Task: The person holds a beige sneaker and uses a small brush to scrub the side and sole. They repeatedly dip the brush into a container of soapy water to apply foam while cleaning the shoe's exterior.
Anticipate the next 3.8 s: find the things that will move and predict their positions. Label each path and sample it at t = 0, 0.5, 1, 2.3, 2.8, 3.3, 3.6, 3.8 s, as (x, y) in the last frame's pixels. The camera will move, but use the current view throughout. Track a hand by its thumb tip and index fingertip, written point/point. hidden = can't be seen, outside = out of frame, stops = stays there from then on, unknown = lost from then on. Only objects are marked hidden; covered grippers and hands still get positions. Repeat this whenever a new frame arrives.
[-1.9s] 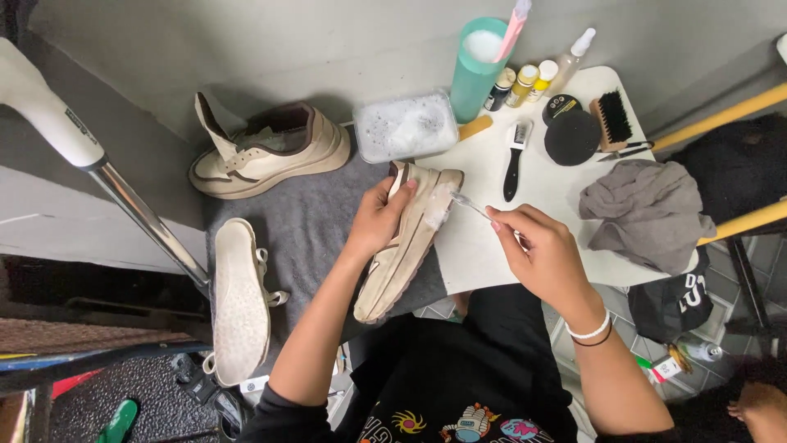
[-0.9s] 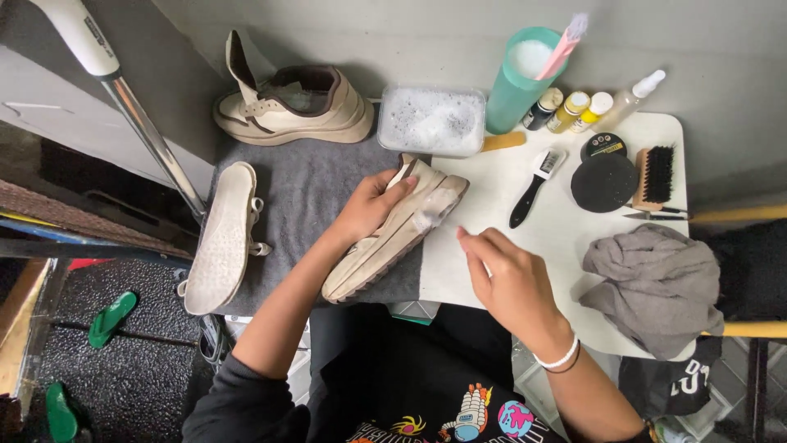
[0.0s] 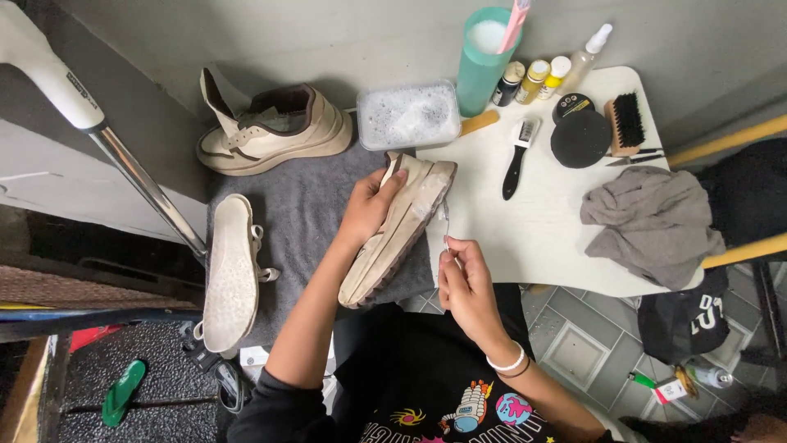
white toothbrush: (446, 236) (465, 224) (440, 241) (465, 214) (468, 213) (478, 193) (465, 205) (464, 204)
left hand: (399, 172)/(402, 188) (402, 174)/(406, 188) (399, 173)/(401, 190) (406, 184)/(402, 197) (406, 187)/(402, 197) stops
right hand: (449, 257)/(440, 247) (468, 250)/(461, 238) (441, 264)/(434, 251) (477, 223)/(468, 228) (484, 225)/(471, 230) (489, 207)/(480, 212) (482, 218)/(471, 224) (481, 219)/(468, 227)

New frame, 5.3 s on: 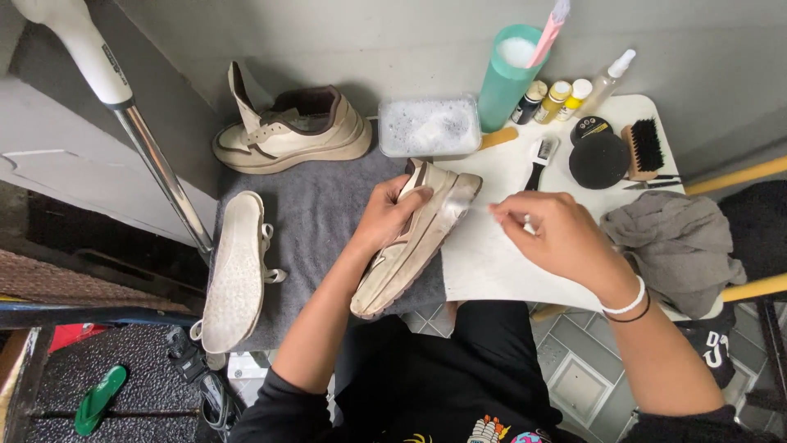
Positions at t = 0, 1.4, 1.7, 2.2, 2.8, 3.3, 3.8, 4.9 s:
beige sneaker: (416, 240) (416, 242) (416, 241) (410, 252) (419, 241) (435, 247) (419, 236) (422, 236)
white toothbrush: (491, 209) (497, 209) (489, 214) (496, 209) (505, 211) (511, 231) (503, 226) (505, 208)
left hand: (426, 195)/(422, 203) (428, 198)/(423, 206) (428, 196)/(422, 205) (421, 207)/(408, 226) (431, 197)/(410, 217) (447, 206)/(442, 208) (425, 197)/(427, 204) (427, 194)/(425, 204)
right hand: (507, 222)/(496, 228) (510, 224)/(504, 230) (503, 222)/(501, 230) (507, 222)/(506, 220) (514, 222)/(506, 218) (522, 240)/(517, 241) (511, 237)/(503, 240) (512, 219)/(504, 225)

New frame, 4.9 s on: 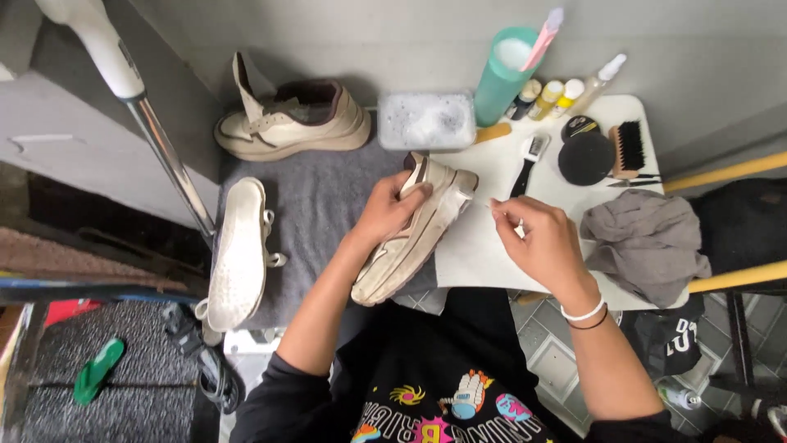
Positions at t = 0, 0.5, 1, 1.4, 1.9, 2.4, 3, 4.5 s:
beige sneaker: (414, 229) (418, 230) (418, 230) (418, 230) (416, 231) (417, 229) (410, 233) (394, 227)
white toothbrush: (492, 207) (491, 216) (485, 224) (488, 216) (480, 224) (493, 211) (481, 224) (468, 210)
left hand: (420, 189)/(419, 198) (425, 191)/(423, 198) (429, 193)/(425, 200) (426, 197)/(425, 202) (426, 192)/(423, 200) (427, 191)/(424, 200) (424, 190)/(411, 206) (405, 177)/(386, 172)
right hand: (498, 217)/(491, 222) (497, 227)/(491, 234) (497, 235)/(490, 241) (496, 227)/(495, 235) (493, 238)/(484, 243) (503, 223)/(493, 228) (493, 234)/(485, 238) (478, 220)/(470, 224)

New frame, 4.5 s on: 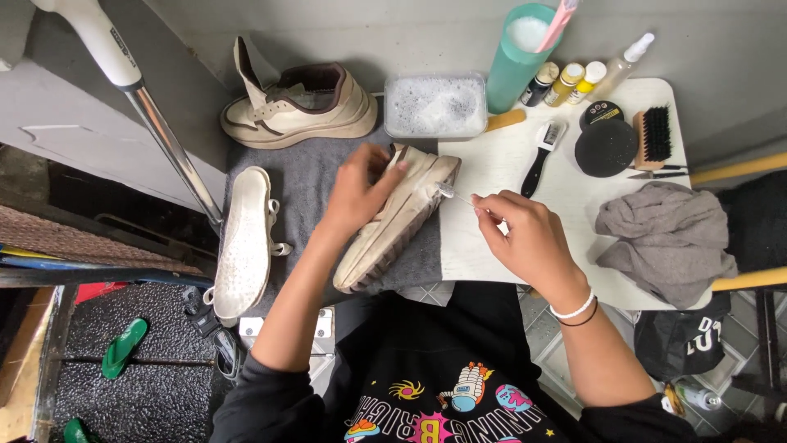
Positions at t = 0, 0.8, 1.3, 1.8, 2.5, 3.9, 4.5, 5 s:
white toothbrush: (473, 202) (444, 203) (451, 195) (461, 182) (472, 181) (466, 185) stops
left hand: (408, 167)/(390, 161) (393, 258)/(370, 215) (393, 258)/(368, 218) stops
right hand: (483, 213)/(475, 217) (457, 212)/(452, 222) (464, 207)/(456, 214) (475, 193)/(470, 196) (480, 193)/(472, 193) (476, 194)/(469, 202) (480, 191)/(478, 201) (477, 190)/(477, 202)

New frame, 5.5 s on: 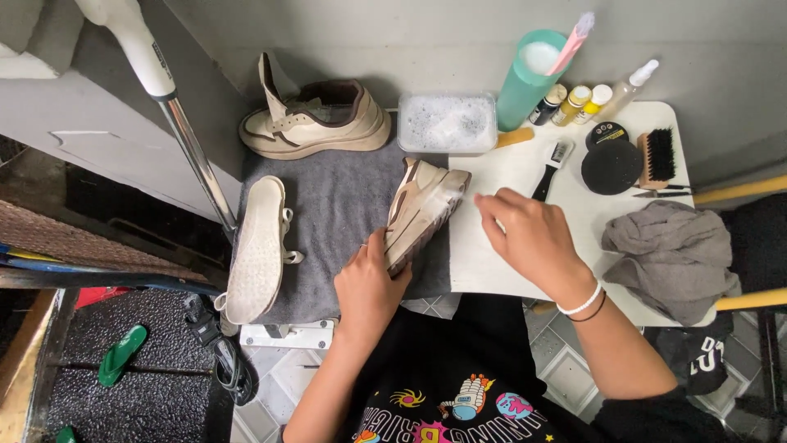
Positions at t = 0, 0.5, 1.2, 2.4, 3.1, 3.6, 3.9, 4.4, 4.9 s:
right hand: (488, 209)/(489, 223) (485, 213)/(483, 223) (489, 205)/(490, 217) (498, 205)/(494, 218) (483, 213)/(485, 225) (485, 215)/(485, 225) (493, 201)/(496, 216) (491, 205)/(493, 222) (488, 192)/(489, 205)

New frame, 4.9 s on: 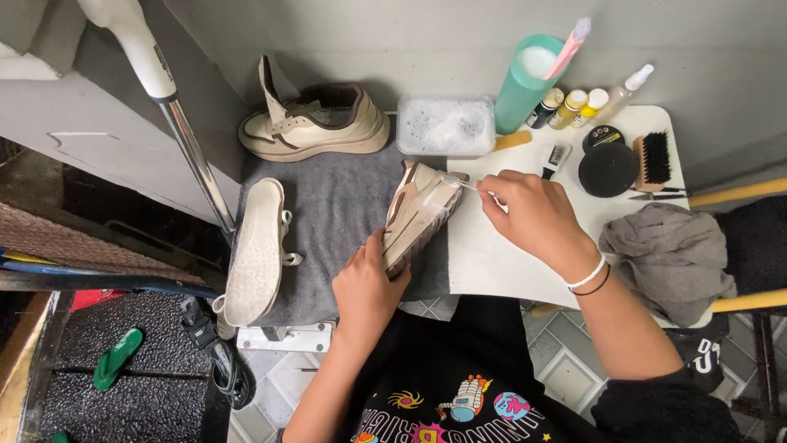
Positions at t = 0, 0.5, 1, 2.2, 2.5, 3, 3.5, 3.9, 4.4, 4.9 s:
white toothbrush: (476, 188) (469, 188) (455, 203) (472, 212) (457, 227) (473, 211) (440, 232) (491, 161) (496, 177) (506, 168)
right hand: (487, 194)/(489, 207) (485, 190)/(487, 202) (477, 203)/(479, 210) (482, 222)/(486, 234) (471, 236)/(471, 245) (476, 224)/(472, 215) (443, 247)/(439, 245) (505, 178)/(498, 167) (503, 195)/(497, 186) (514, 183)/(509, 171)

